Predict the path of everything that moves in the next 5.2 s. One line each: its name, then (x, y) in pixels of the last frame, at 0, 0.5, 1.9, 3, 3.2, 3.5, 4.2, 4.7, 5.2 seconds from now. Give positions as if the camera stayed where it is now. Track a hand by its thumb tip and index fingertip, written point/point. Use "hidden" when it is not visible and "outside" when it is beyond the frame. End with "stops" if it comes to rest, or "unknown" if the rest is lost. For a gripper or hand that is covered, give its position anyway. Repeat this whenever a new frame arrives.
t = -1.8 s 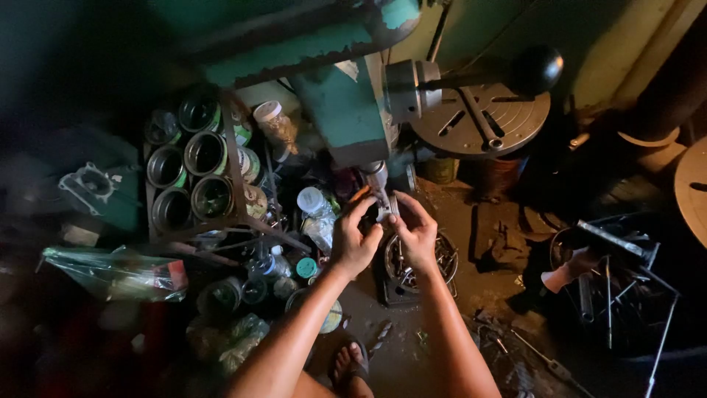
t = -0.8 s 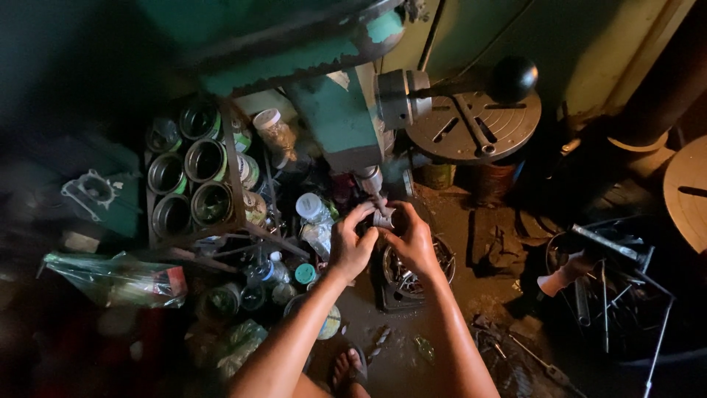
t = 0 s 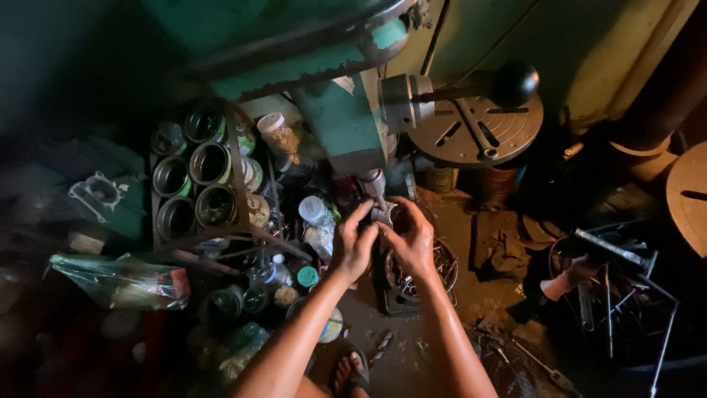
small metal piston: (383, 214) (384, 205) (385, 203) (380, 202) (383, 205) (387, 215) (461, 286) (476, 281) (497, 274)
left hand: (372, 226)/(371, 203) (391, 220)/(385, 190) (377, 221)/(366, 198) (358, 210)/(365, 196) (376, 235)/(363, 210) (356, 309)/(374, 300) (487, 374)/(481, 368) (476, 361)/(477, 359) (462, 282)/(464, 269)
right hand: (380, 226)/(394, 198) (399, 200)/(399, 182) (378, 216)/(397, 191) (378, 214)/(395, 189) (389, 208)/(395, 183) (397, 204)/(378, 200) (479, 272)/(455, 272) (583, 306)/(521, 291) (515, 260)/(491, 257)

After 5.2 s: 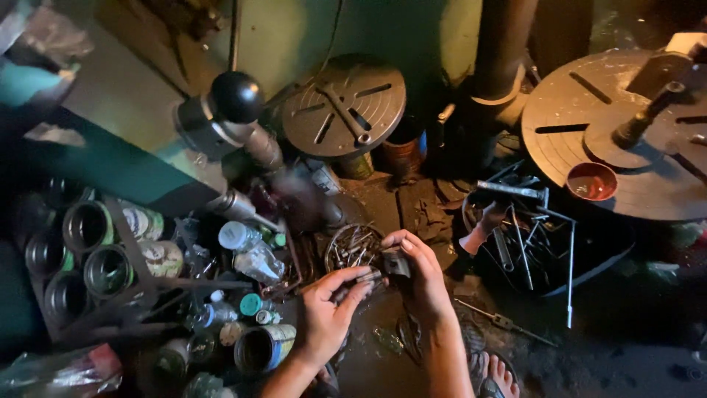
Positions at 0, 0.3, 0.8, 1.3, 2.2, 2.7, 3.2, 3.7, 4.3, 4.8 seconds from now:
small metal piston: (395, 263) (380, 267) (372, 266) (368, 267) hidden hidden (426, 294) (414, 283) (427, 287) (437, 316)
long metal tap wrench: (503, 322) (503, 322) (503, 322) (503, 322) (503, 322) (503, 322) (527, 324) (490, 329) (465, 333) (464, 323)
left hand: (366, 284)/(366, 269) (362, 280)/(359, 268) (361, 281)/(357, 269) (363, 282)/(360, 271) (351, 267)/(364, 280) (386, 220)/(388, 194) (416, 276)/(432, 282) (406, 265)/(416, 269) (421, 264)/(430, 270) (439, 295)/(445, 304)
right hand: (406, 243)/(388, 246) (389, 247)/(373, 248) (380, 253)/(372, 253) (375, 253)/(369, 258) (359, 285)/(347, 279) (390, 189)/(377, 206) (523, 348)/(528, 321) (476, 331)/(487, 329) (450, 330)/(459, 335) (441, 330)/(437, 313)

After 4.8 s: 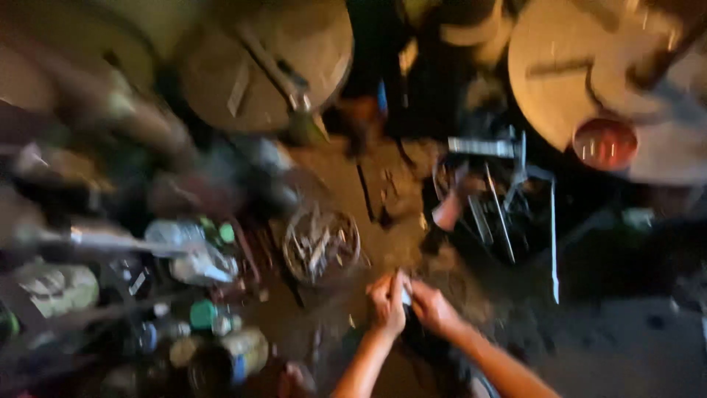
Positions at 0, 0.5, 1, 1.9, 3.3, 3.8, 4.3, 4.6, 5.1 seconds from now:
small metal piston: (404, 295) (379, 268) (371, 291) (256, 254) (206, 242) (197, 240) (192, 234) (199, 238) (197, 243)
left hand: (404, 272)/(412, 278) (355, 242)/(373, 258) (361, 244)/(381, 258) (238, 242)/(251, 239) (187, 247)/(210, 224) (178, 257)/(184, 226) (206, 258)/(179, 228) (217, 257)/(195, 235) (211, 247)/(187, 211)
right hand: (411, 298)/(405, 281) (424, 285)/(428, 276) (388, 309)/(370, 273) (255, 269)/(256, 236) (197, 266)/(195, 222) (197, 247)/(188, 208) (196, 238)/(201, 213) (184, 267)/(177, 219) (196, 226)/(190, 195)

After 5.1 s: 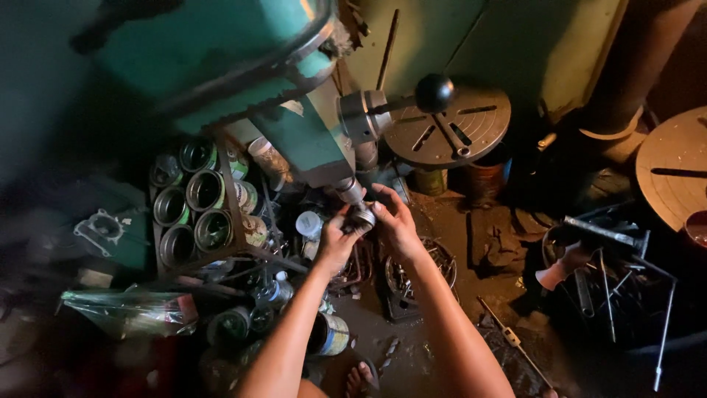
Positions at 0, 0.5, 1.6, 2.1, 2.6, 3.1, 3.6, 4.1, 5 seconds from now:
small metal piston: (362, 219) (360, 205) (360, 205) (369, 213) (364, 207) (370, 212) (372, 215) (411, 257) (416, 269)
short steel piston pin: hidden hidden hidden hidden hidden hidden hidden (377, 268) (403, 269)
left hand: (370, 225)/(361, 197) (350, 220)/(348, 207) (361, 229)/(351, 208) (370, 224)/(360, 199) (360, 225)/(349, 206) (335, 226)/(331, 210) (349, 238)/(355, 232) (380, 277)/(379, 256) (407, 275)/(405, 266)
right hand: (375, 205)/(372, 187) (356, 219)/(374, 197) (361, 214)/(372, 190) (381, 197)/(373, 185) (359, 217)/(376, 192) (381, 195)/(367, 194) (380, 196)/(362, 205) (423, 240)/(405, 248) (425, 257)/(415, 257)

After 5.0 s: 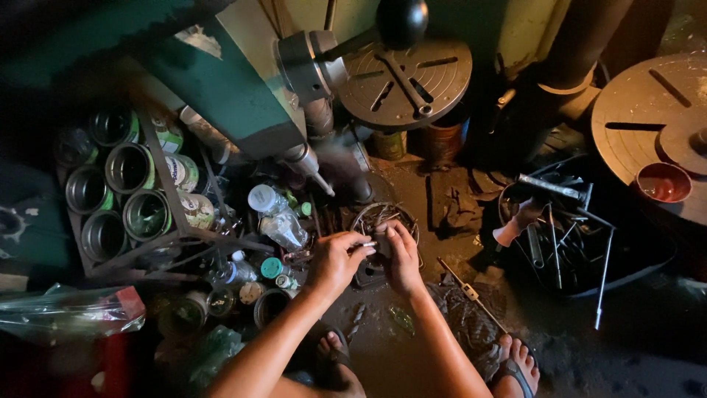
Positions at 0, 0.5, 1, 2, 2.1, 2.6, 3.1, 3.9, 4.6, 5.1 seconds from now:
small metal piston: (382, 242) (362, 263) (358, 264) (405, 257) (411, 255) (400, 255) (399, 259) (454, 281) hidden hidden
left hand: (373, 250)/(370, 241) (352, 223)/(372, 229) (347, 230)/(369, 247) (405, 234)/(418, 247) (406, 236)/(419, 246) (391, 240)/(403, 245) (391, 243)/(402, 248) (454, 255)/(458, 276) (491, 302)/(490, 305) (472, 297)/(467, 304)
right hand: (391, 229)/(380, 229) (365, 246)/(353, 250) (364, 250)/(347, 252) (471, 313)/(470, 302) (472, 305)/(474, 293) (452, 310)/(468, 297) (445, 306)/(450, 301) (440, 308)/(441, 301) (433, 315)/(434, 304) (424, 315)/(423, 313)

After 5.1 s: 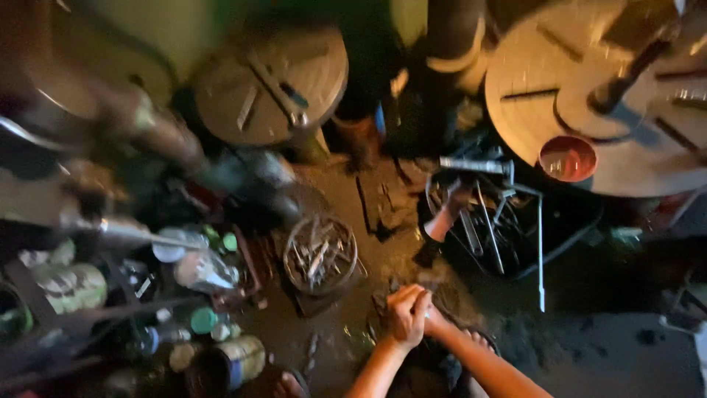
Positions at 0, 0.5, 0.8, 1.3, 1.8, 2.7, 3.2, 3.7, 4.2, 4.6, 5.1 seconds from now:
small metal piston: hidden (368, 264) (368, 266) (412, 316) (415, 296) (375, 284) (344, 271) (307, 252) (262, 246) (260, 238) (250, 235)
long metal tap wrench: hidden (412, 299) (413, 299) hidden hidden (402, 297) (436, 287) (432, 286) (427, 284) stops
left hand: (423, 286)/(422, 293) (352, 231)/(365, 250) (360, 232)/(375, 254) (417, 278)/(418, 291) (419, 285)/(418, 295) (367, 258)/(386, 279) (319, 256)/(334, 254) (287, 250)/(301, 253) (240, 236)/(253, 239) (230, 243)/(240, 235) (237, 243)/(250, 241)
right hand: (404, 299)/(402, 298) (400, 299)/(406, 298) (399, 300)/(405, 300) (398, 302)/(401, 291) (397, 306)/(400, 295) (394, 300)/(394, 291) (412, 297)/(416, 267) (303, 271)/(290, 233) (259, 260)/(260, 229) (256, 254)/(258, 220) (238, 254)/(239, 217)

